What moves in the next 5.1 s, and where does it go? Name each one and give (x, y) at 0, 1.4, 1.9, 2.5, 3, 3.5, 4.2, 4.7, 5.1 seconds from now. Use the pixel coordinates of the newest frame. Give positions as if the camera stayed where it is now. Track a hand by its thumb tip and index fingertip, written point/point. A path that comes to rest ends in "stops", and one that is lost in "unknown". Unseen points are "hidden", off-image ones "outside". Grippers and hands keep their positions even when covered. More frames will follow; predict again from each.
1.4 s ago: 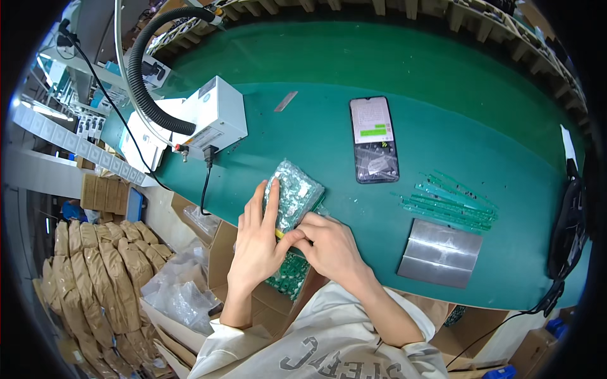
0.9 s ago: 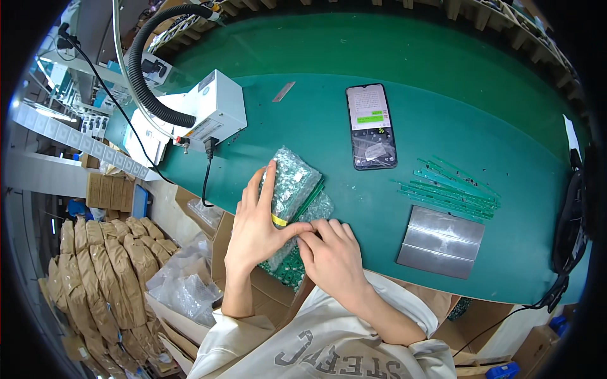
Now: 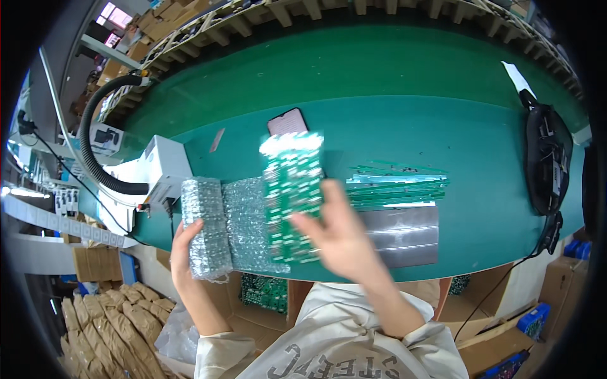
bubble wrap bundle: (230, 226) (243, 215) stops
green circuit board panel: (294, 197) (387, 235) (391, 214) (403, 212) (395, 213) (393, 216) (395, 213) (396, 190) (401, 210)
left hand: (199, 222)/(203, 210) (356, 242)/(359, 227) (348, 216)/(348, 211) (371, 243)/(362, 196) (363, 242)/(356, 198) (360, 247)/(356, 202) (360, 241)/(354, 203) (361, 209)/(352, 177) (356, 218)/(355, 206)
right hand: (290, 214)/(305, 185) (433, 241)/(418, 224) (419, 208)/(410, 194) (440, 210)/(442, 204) (426, 209)/(423, 201) (404, 216)/(403, 210) (425, 237)/(426, 201) (435, 204)/(436, 188) (447, 211)/(449, 203)

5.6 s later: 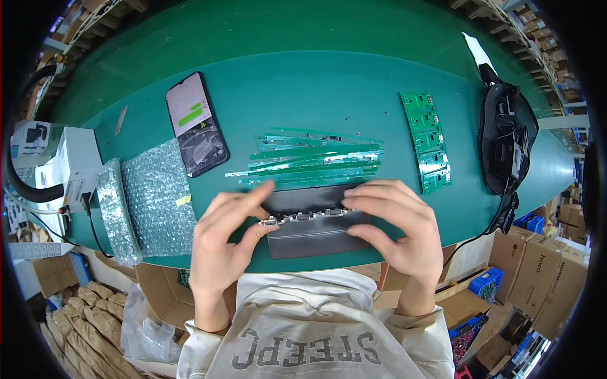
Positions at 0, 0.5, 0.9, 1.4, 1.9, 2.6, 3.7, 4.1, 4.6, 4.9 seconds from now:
green circuit board panel: (311, 216) (323, 229) (323, 234) (333, 241) (389, 246) hidden hidden hidden hidden hidden
green circuit board panel: (426, 141) (426, 141) (426, 141) (426, 141) (426, 141) (426, 141) (319, 214) (317, 205) (326, 234) (328, 237)
thin green board edge strip: hidden hidden (305, 212) (305, 212) (305, 212) (305, 173) hidden hidden hidden hidden
left hand: (269, 227)/(275, 196) (315, 250)/(321, 232) (315, 280)/(308, 240) (309, 269)/(303, 240) (363, 279)/(378, 250) (278, 187)/(282, 182) (276, 227)/(274, 207) (272, 207)/(271, 197) (282, 263)/(286, 250) (279, 268)/(289, 262)
right hand: (352, 225)/(350, 202) (340, 244)/(332, 231) (341, 260)/(343, 238) (338, 234)/(373, 204) (378, 241)/(389, 226) (379, 270)/(381, 267) (357, 220)/(360, 214) (359, 209)/(361, 199) (344, 258)/(347, 230) (340, 264)/(341, 237)

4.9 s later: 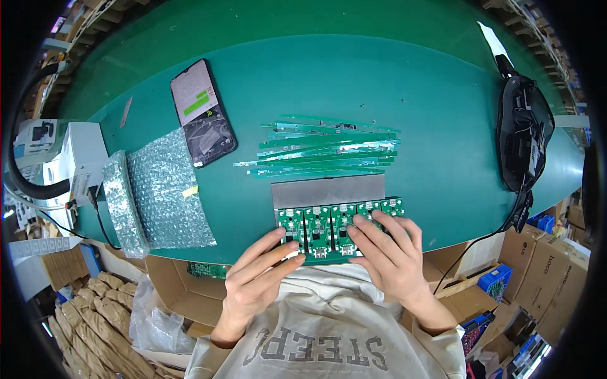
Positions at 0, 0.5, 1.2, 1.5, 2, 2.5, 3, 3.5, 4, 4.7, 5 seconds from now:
green circuit board panel: (340, 229) (336, 226) (332, 227) (328, 228) (335, 228) (332, 215) (336, 185) (334, 199) (331, 182) (286, 179) (268, 177)
left hand: (288, 261)/(298, 255) (285, 236)/(286, 228) (305, 226)/(311, 218) (293, 180)/(295, 171) (275, 219)/(268, 191) (287, 227)/(269, 199) (283, 198)/(275, 173) (301, 221)/(296, 185) (307, 159)/(305, 164) (253, 140)/(279, 162) (225, 136)/(256, 152)
right hand: (351, 257)/(353, 229) (385, 229)/(388, 216) (357, 244)/(347, 226) (356, 222)/(351, 210) (395, 206)/(410, 182) (374, 207)/(393, 189) (379, 184)/(393, 168) (374, 209)/(387, 182) (339, 166)/(347, 161) (360, 166)/(370, 160) (397, 156)/(407, 152)

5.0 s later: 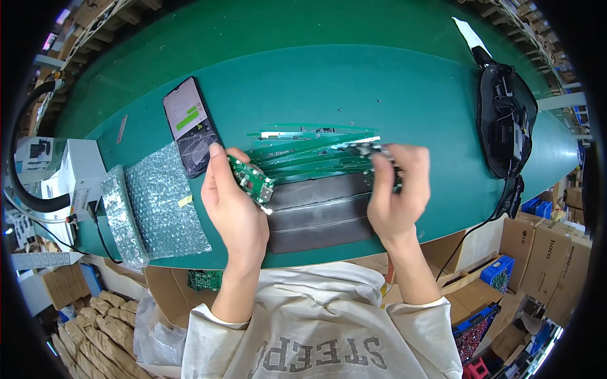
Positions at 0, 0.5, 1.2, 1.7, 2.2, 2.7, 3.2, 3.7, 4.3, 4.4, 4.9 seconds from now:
bubble wrap bundle: (154, 205) (154, 205) (154, 205) (154, 205) (160, 208) (159, 205) (168, 201) (170, 191) (150, 208) stops
green circuit board panel: (252, 183) (308, 234) (431, 282) hidden hidden hidden hidden hidden hidden hidden hidden
green circuit board panel: hidden hidden hidden hidden hidden hidden (134, 219) (134, 205) (439, 149) (437, 146) (304, 210)
thin green board edge strip: (321, 202) (328, 200) (339, 197) (312, 162) hidden hidden hidden hidden hidden hidden hidden
left hand: (212, 147)/(241, 161) (269, 199)/(301, 175) (340, 241)/(345, 225) (282, 179)/(282, 169) (147, 229)/(110, 217) (138, 232)/(105, 214) (131, 237)/(115, 221) (128, 233)/(114, 219) (162, 232)/(141, 215) (210, 224)/(199, 201) (270, 218)/(270, 207)
right hand: (373, 154)/(381, 148) (328, 218)/(310, 193) (437, 277)/(440, 255) (405, 259)/(406, 252) (401, 243)/(399, 238) (361, 300)/(347, 283) (138, 233)/(141, 200) (132, 205)/(139, 194) (449, 146)/(450, 141) (455, 145)/(462, 138) (354, 222)/(328, 200)

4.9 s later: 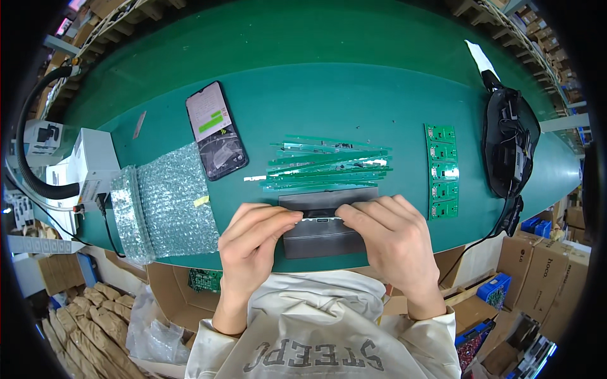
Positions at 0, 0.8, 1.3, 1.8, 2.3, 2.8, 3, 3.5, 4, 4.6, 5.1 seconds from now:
green circuit board panel: (322, 219) (319, 221) (317, 211) (330, 194) (336, 192) (358, 208) (407, 182) (412, 223) (370, 235) (336, 221) (334, 230)
thin green board edge strip: hidden hidden hidden hidden hidden hidden (337, 216) (337, 183) hidden hidden hidden
left hand: (288, 225)/(290, 213) (283, 233)/(291, 217) (280, 216)/(285, 202) (282, 189)/(287, 168) (286, 204)/(288, 192) (297, 190)/(298, 182) (305, 187)/(306, 171) (298, 191)/(300, 183) (333, 263)/(336, 218) (292, 225)/(291, 216) (315, 244)/(326, 229)
right hand: (367, 233)/(346, 211) (359, 238)/(344, 212) (359, 217)/(339, 196) (371, 181)/(369, 158) (383, 200)/(385, 187) (396, 205)/(401, 176) (444, 193)/(445, 175) (455, 216)/(449, 202) (411, 231)/(415, 206) (369, 228)/(371, 215) (348, 242)/(343, 230)

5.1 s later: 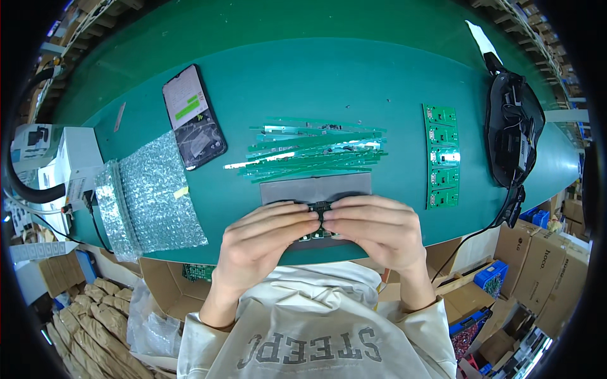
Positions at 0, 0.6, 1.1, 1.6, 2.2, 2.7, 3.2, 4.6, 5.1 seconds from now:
green circuit board panel: (321, 221) (320, 227) (342, 224) (362, 220) (363, 226) (398, 259) hidden hidden hidden
green circuit board panel: (442, 155) (442, 155) (442, 155) (442, 155) (442, 155) (442, 155) (442, 155) (307, 201) (318, 221)
thin green board edge strip: hidden (322, 200) (322, 200) (322, 200) (322, 200) (325, 187) hidden hidden hidden
left hand: (300, 236)/(312, 219) (289, 262)/(278, 227) (319, 258)/(322, 231) (345, 252)/(353, 232) (332, 249)/(339, 226) (296, 194)/(300, 192) (256, 152)/(256, 145) (264, 205)/(262, 193) (266, 234)/(269, 218)
right hand: (336, 233)/(331, 221) (383, 227)/(399, 205) (365, 225)/(386, 200) (360, 220)/(379, 201) (355, 228)/(374, 204) (401, 256)/(400, 253) (385, 255)/(394, 258) (362, 205)/(348, 187) (354, 234)/(342, 215)

